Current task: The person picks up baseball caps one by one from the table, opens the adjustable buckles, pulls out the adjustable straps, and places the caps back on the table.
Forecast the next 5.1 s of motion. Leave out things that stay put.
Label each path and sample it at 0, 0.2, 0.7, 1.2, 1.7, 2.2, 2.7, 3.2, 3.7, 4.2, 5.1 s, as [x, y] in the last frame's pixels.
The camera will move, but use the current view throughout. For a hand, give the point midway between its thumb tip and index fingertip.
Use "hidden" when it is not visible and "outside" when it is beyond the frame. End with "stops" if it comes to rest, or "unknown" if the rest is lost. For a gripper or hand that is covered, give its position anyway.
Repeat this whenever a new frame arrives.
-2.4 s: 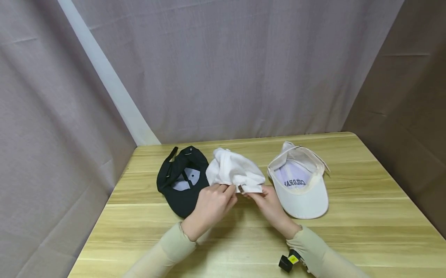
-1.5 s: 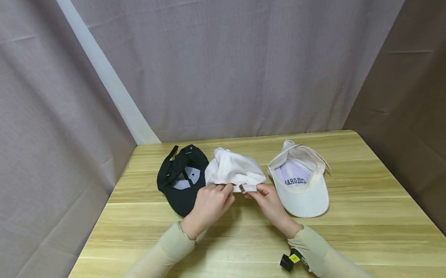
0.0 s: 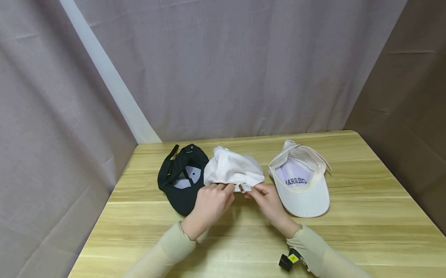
white baseball cap with lettering: [234, 168] [234, 167] [235, 167] [235, 167] [233, 166] [235, 165] [236, 165] [238, 171] [239, 172] [241, 172] [245, 191]
left hand: [235, 191] [235, 191] [240, 193] [241, 191] [236, 191] [230, 193] [227, 194] [221, 194] [210, 189] [204, 187] [215, 215]
right hand: [252, 187] [252, 187] [252, 188] [253, 187] [255, 185] [261, 182] [262, 185] [266, 188] [272, 184] [277, 186] [275, 222]

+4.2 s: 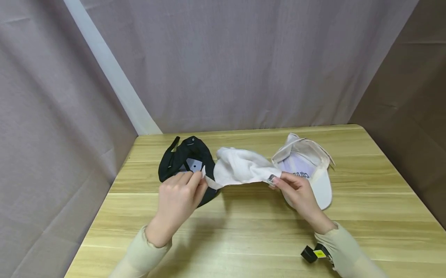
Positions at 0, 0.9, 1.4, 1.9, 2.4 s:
white baseball cap with lettering: [244, 167] [247, 185] [248, 187] [247, 188] [248, 183]
left hand: [205, 181] [217, 209] [230, 231] [227, 222] [236, 207]
right hand: [280, 181] [277, 217] [281, 221] [280, 213] [270, 205]

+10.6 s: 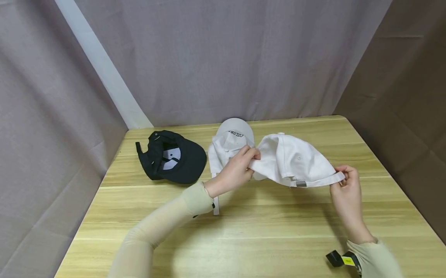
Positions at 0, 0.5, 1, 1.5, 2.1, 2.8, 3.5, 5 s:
white baseball cap with lettering: [293, 161] [293, 159] [291, 158] [287, 150] [281, 148] [283, 146] [281, 141] [287, 141]
left hand: [262, 163] [262, 161] [262, 160] [272, 167] [289, 174] [287, 171] [280, 160] [278, 149]
right hand: [338, 171] [332, 175] [320, 168] [315, 157] [303, 161] [304, 158] [301, 146] [289, 149]

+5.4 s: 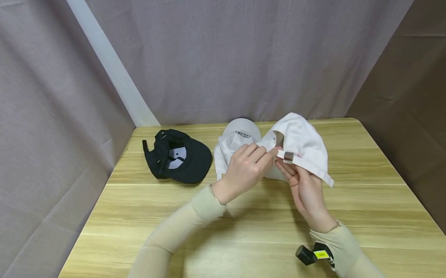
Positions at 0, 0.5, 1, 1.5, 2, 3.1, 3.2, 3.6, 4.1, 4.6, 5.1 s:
left hand: [283, 152] [290, 157] [285, 163] [286, 163] [284, 165] [289, 165] [287, 165] [281, 165] [290, 167] [282, 168] [289, 169]

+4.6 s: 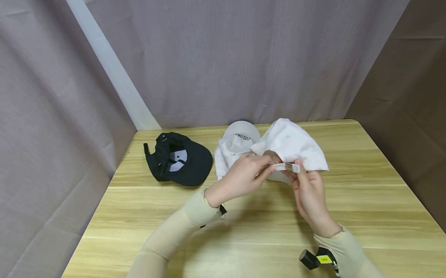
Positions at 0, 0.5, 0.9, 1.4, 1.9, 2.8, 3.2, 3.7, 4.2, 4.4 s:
white baseball cap with lettering: [290, 148] [289, 148] [289, 148] [288, 148] [293, 149] [295, 181] [290, 199] [291, 180] [292, 164] [292, 164]
left hand: [282, 169] [289, 170] [290, 170] [283, 170] [274, 167] [272, 204] [269, 215] [281, 188] [284, 177] [284, 176]
right hand: [299, 159] [298, 161] [300, 161] [299, 160] [313, 156] [314, 194] [313, 211] [312, 193] [312, 176] [313, 176]

